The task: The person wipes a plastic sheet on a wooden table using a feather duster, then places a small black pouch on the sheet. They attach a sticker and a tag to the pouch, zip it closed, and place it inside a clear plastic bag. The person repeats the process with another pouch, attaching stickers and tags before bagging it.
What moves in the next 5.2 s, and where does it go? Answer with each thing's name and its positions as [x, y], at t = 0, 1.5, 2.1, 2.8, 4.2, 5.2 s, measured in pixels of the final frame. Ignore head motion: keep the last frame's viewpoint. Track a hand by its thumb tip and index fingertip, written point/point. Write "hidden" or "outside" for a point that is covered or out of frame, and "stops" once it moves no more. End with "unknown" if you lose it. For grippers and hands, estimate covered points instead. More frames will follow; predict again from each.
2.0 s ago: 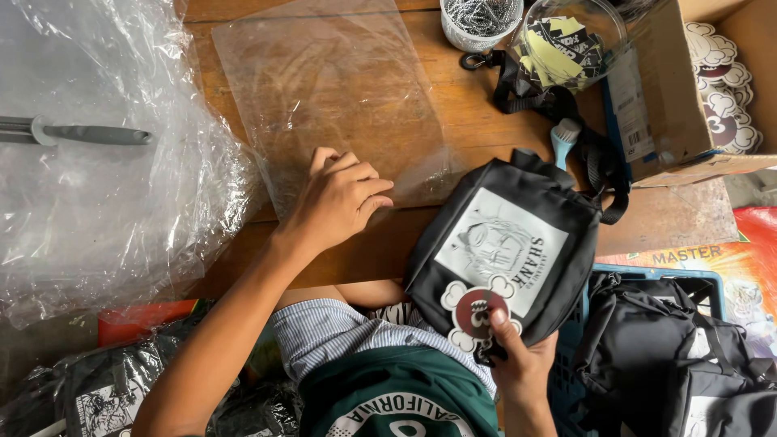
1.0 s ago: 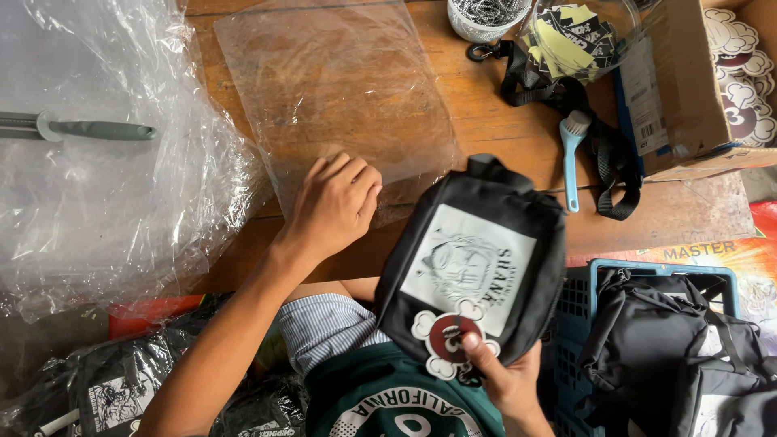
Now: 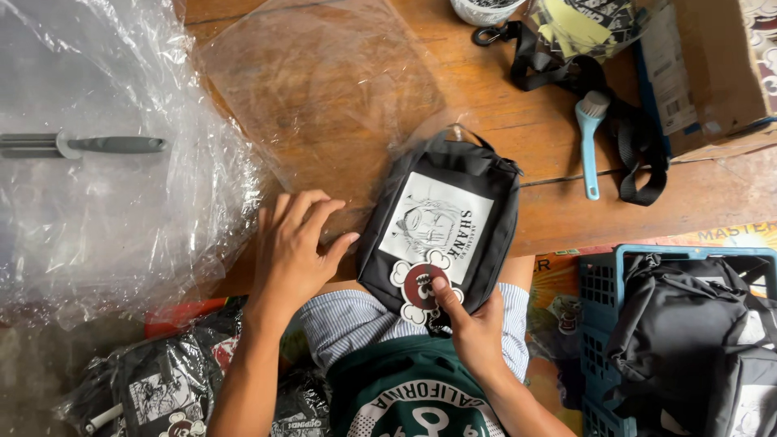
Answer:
black pouch with white print and skull tag: [439, 228] [427, 202] [416, 185] [405, 182] [392, 168] [384, 163]
left hand: [354, 235]/[341, 206] [339, 226]/[338, 222] [336, 231]/[338, 220] [334, 251]/[307, 223] [325, 242]/[327, 238] [319, 233]/[319, 228]
right hand: [437, 279]/[440, 267] [408, 272]/[440, 235] [387, 263]/[425, 215] [394, 258]/[419, 209] [382, 246]/[452, 186] [348, 258]/[340, 236]

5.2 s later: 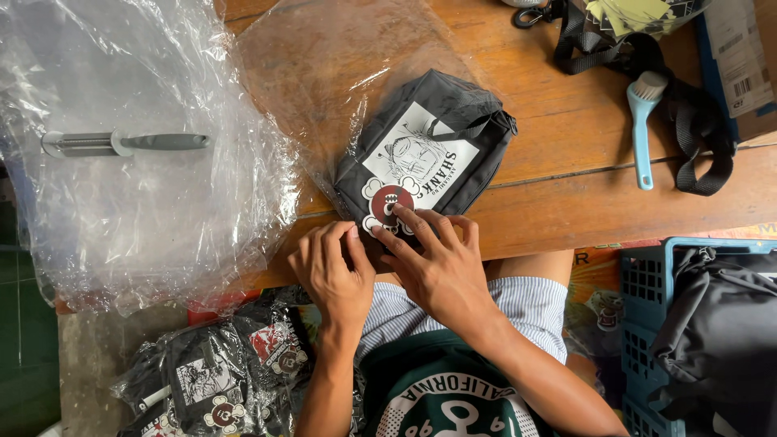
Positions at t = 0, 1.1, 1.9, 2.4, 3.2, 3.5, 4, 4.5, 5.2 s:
black pouch with white print and skull tag: [420, 155] [424, 151] [414, 108] [408, 112] [379, 59] [362, 24] outside [388, 45] [388, 45]
clear plastic bag: [362, 97] [372, 88] [387, 59] [381, 75] [369, 70] [363, 67] [360, 62] [365, 65] [384, 93]
left hand: [354, 227]/[354, 222] [460, 230]/[446, 211] [423, 189]/[410, 191] [427, 209]/[407, 191] [420, 212]/[403, 195] [418, 211]/[401, 193] [412, 208]/[398, 196] [409, 206]/[397, 196] [398, 221]/[391, 241]
right hand: [383, 252]/[375, 230] [522, 122]/[521, 101] [523, 132]/[519, 120] [430, 190]/[427, 167] [370, 122]/[370, 81] [359, 89]/[353, 43] [343, 59]/[331, 20] [359, 107]/[369, 46] [500, 170]/[493, 132]

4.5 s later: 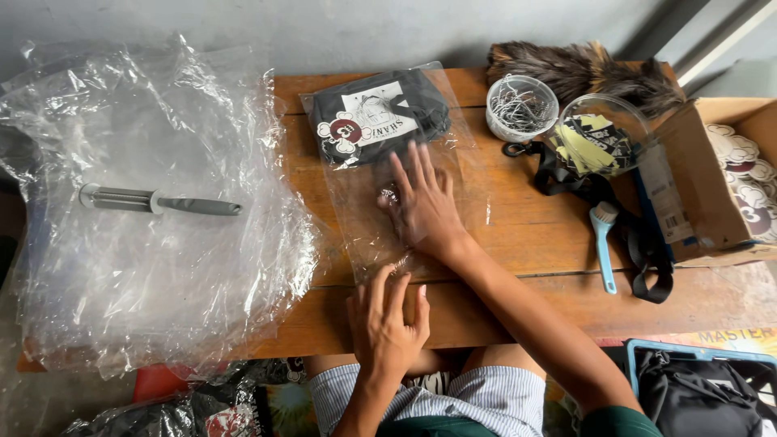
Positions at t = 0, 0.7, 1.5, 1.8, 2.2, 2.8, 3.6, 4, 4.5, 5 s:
clear plastic bag: [395, 170] [409, 193] [423, 221] [419, 217] [421, 215] [421, 217] [427, 225] stops
left hand: [420, 288]/[410, 278] [411, 301]/[401, 319] [402, 243]/[394, 200] [393, 239]/[379, 228] [396, 240]/[379, 218] [392, 238]/[379, 215] [411, 212]/[408, 205] [586, 128]/[596, 124] [564, 118]/[573, 123] [565, 203]/[548, 204]
right hand: [380, 199]/[394, 154] [496, 265]/[491, 234] [443, 230]/[441, 186] [449, 229]/[457, 209] [453, 226]/[458, 200] [460, 224]/[459, 191] [554, 184]/[558, 171] [593, 153]/[597, 149] [586, 141]/[605, 136] [570, 222]/[559, 211]

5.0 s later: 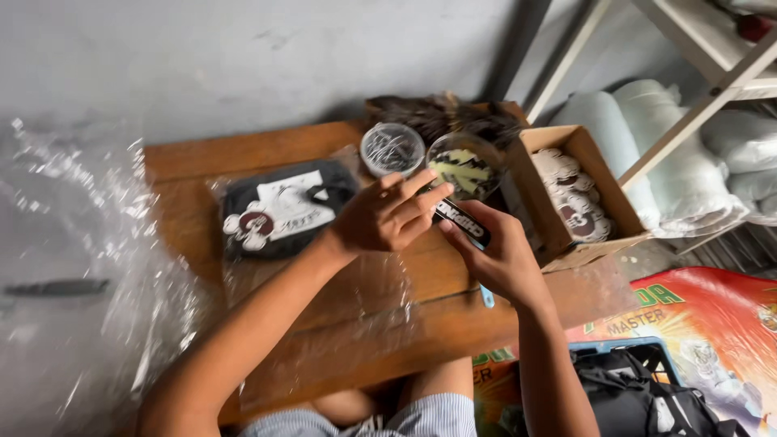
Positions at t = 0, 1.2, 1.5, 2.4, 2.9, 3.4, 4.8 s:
clear plastic bag: [316, 267] [330, 240] [325, 240] [320, 240] [322, 237] [327, 234] [334, 239]
black rectangular sticker with white lettering: [461, 221] [411, 335] [370, 333] [312, 182] [306, 184] [309, 178] [316, 191]
left hand: [431, 206]/[423, 208] [336, 311]/[332, 311] [326, 294]/[327, 293] [325, 299]/[327, 295] [332, 300]/[332, 296] [335, 306]/[333, 301] [320, 282]/[313, 237]
right hand: [443, 223]/[437, 213] [417, 336]/[437, 324] [371, 341]/[365, 326] [300, 219]/[317, 198] [298, 227]/[304, 192] [299, 228]/[309, 187] [346, 267]/[347, 222]

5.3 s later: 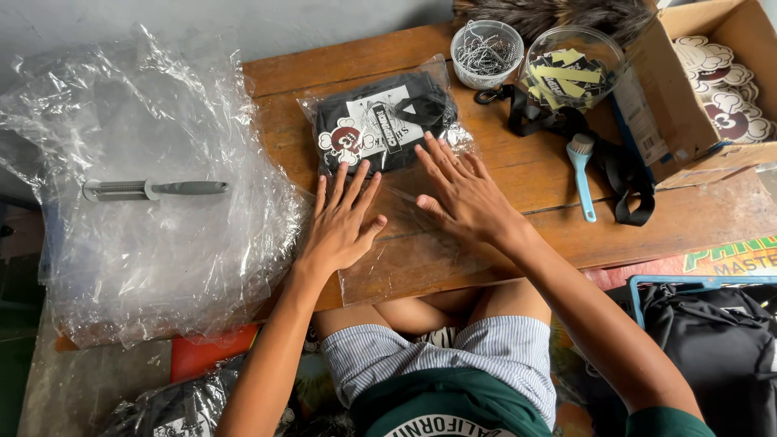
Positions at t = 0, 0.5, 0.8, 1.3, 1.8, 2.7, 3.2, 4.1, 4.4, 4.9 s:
black pouch with white print and skull tag: [385, 121] [385, 121] [385, 121] [385, 121] [385, 121] [385, 121] [385, 121] [399, 151] [427, 226] [497, 346]
black rectangular sticker with white lettering: [386, 126] [386, 126] [386, 126] [386, 126] [386, 126] [386, 126] [386, 126] [386, 126] [425, 226] [441, 232]
left hand: [387, 218]/[379, 174] [391, 231]/[379, 179] [388, 230]/[366, 181] [378, 216]/[363, 179] [360, 200]/[353, 179] [391, 214]/[384, 194] [402, 194]/[401, 192] [352, 104]/[346, 112] [363, 128]/[350, 114] [366, 141]/[344, 113]
right hand: [416, 201]/[417, 149] [436, 201]/[434, 155] [446, 201]/[442, 154] [444, 191]/[446, 155] [456, 151]/[458, 142] [474, 140]/[473, 140] [417, 267]/[412, 266] [409, 192]/[428, 177] [446, 224]/[467, 234] [542, 343]/[602, 360]

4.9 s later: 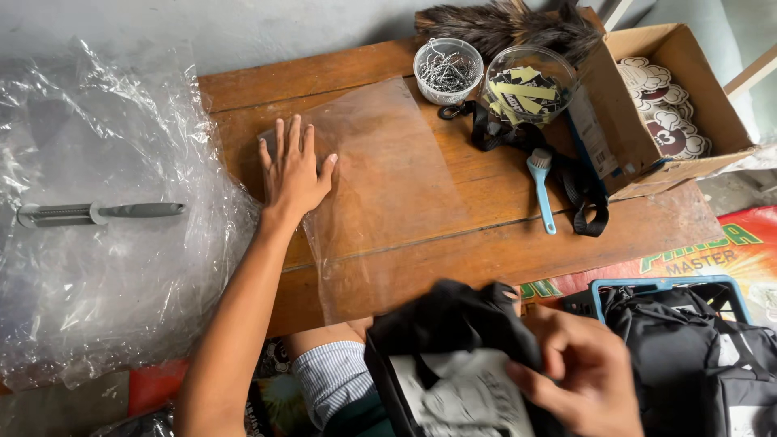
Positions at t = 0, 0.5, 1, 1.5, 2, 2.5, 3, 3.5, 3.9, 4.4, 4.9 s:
black pouch with white print and skull tag: [459, 376] [452, 216] [453, 199] [427, 204] [384, 223] [376, 223] [383, 223] [378, 223] [374, 222] stops
clear plastic bag: [370, 194] [339, 174] [356, 209] [378, 205] stops
black rectangular sticker with white lettering: [407, 251] [424, 257] [425, 228] [423, 247] [405, 250] hidden hidden hidden hidden hidden hidden
black strap with hook: [534, 141] [534, 141] [534, 141] [534, 141] [534, 141] [565, 164] [565, 173] [558, 165] [549, 165] [539, 168] [533, 170]
left hand: [333, 157]/[310, 128] [381, 217]/[383, 186] [349, 236]/[344, 207] [327, 209]/[329, 185] [328, 203]/[304, 182] [438, 224]/[437, 197] [447, 231]/[438, 190] [466, 232]/[463, 219] [470, 226]/[469, 222] [467, 217]/[469, 216] [466, 216]/[457, 220]
right hand: [507, 362]/[563, 377] [520, 195]/[553, 215] [517, 170]/[542, 184] [469, 156]/[491, 138] [440, 148]/[441, 134] [459, 136]/[454, 109] [463, 140]/[465, 131] [495, 212]/[497, 198] [485, 217]/[491, 200] [480, 220]/[486, 213] [470, 229]/[479, 226]

